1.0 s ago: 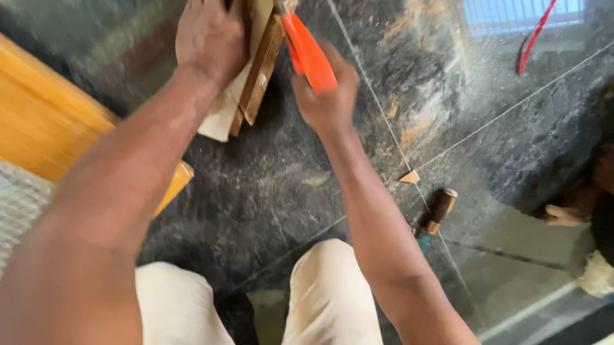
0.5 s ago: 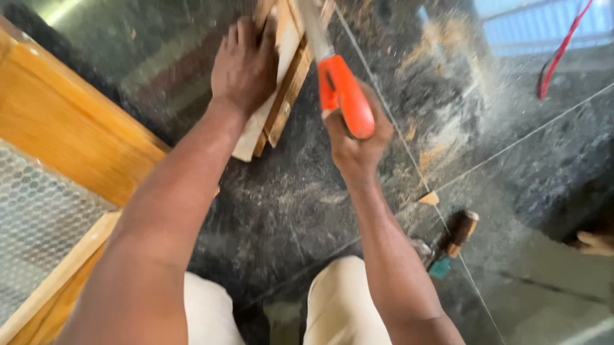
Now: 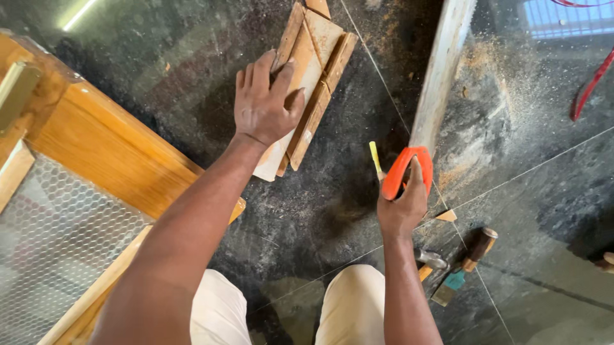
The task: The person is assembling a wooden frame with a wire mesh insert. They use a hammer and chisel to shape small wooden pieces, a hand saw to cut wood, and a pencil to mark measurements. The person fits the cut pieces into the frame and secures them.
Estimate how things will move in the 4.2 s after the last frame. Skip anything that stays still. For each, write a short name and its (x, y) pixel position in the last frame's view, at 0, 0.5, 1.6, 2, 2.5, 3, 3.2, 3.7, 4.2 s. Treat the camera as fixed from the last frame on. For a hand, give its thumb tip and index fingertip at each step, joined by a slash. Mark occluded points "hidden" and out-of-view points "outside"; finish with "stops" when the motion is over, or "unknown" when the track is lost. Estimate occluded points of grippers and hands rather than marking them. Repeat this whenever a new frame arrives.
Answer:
hand saw with orange handle: (432, 105) (421, 140) (390, 104) stops
thin mitered wooden strip: (299, 56) (306, 76) (240, 255) (265, 247) (141, 169) (42, 146) (46, 149) (69, 157) (74, 156)
left hand: (298, 90)/(289, 64) (304, 98)/(290, 69) (204, 228)/(207, 213) (115, 195)/(123, 190) outside (66, 149)/(14, 141) (78, 146)/(19, 133) (79, 146)/(18, 130) (83, 144)/(27, 127)
right hand: (382, 174)/(416, 158) (373, 200)/(405, 177) (271, 228)/(257, 201) (286, 241)/(279, 228) (195, 221)/(198, 204) (101, 184)/(78, 163) (100, 188)/(73, 166) (129, 197)/(119, 185) (141, 196)/(127, 195)

